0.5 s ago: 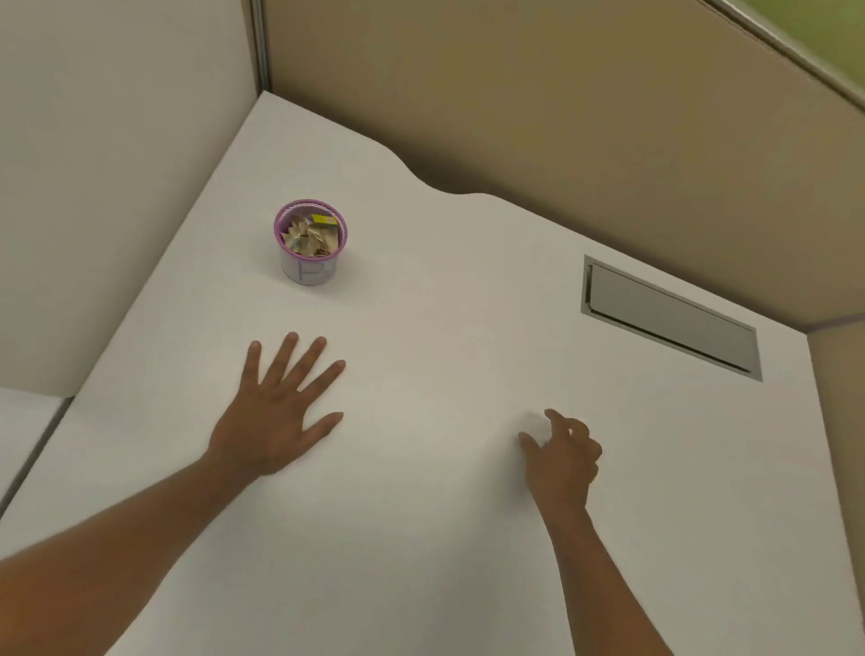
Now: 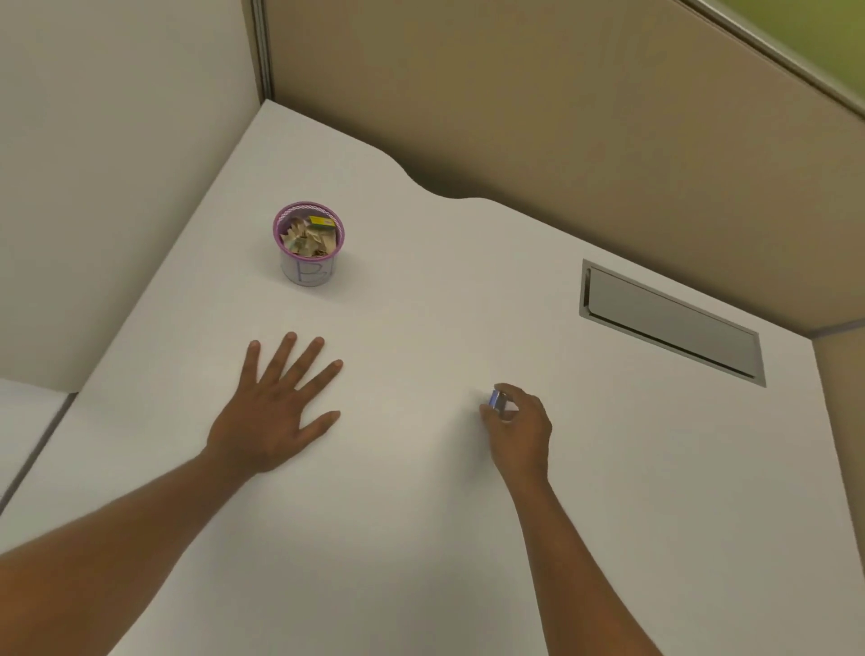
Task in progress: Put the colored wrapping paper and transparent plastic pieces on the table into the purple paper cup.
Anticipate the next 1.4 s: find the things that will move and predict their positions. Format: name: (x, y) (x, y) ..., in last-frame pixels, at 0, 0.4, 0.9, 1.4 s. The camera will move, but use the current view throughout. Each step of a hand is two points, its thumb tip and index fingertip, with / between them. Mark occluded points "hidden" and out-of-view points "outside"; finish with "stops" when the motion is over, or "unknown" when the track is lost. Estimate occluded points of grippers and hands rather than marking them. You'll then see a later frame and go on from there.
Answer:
small clear plastic piece with blue label: (500, 402) (348, 224) (297, 240) (301, 229)
right hand: (489, 408)/(496, 388) (339, 236)/(353, 211) (306, 241)/(303, 235) (388, 258)/(369, 231)

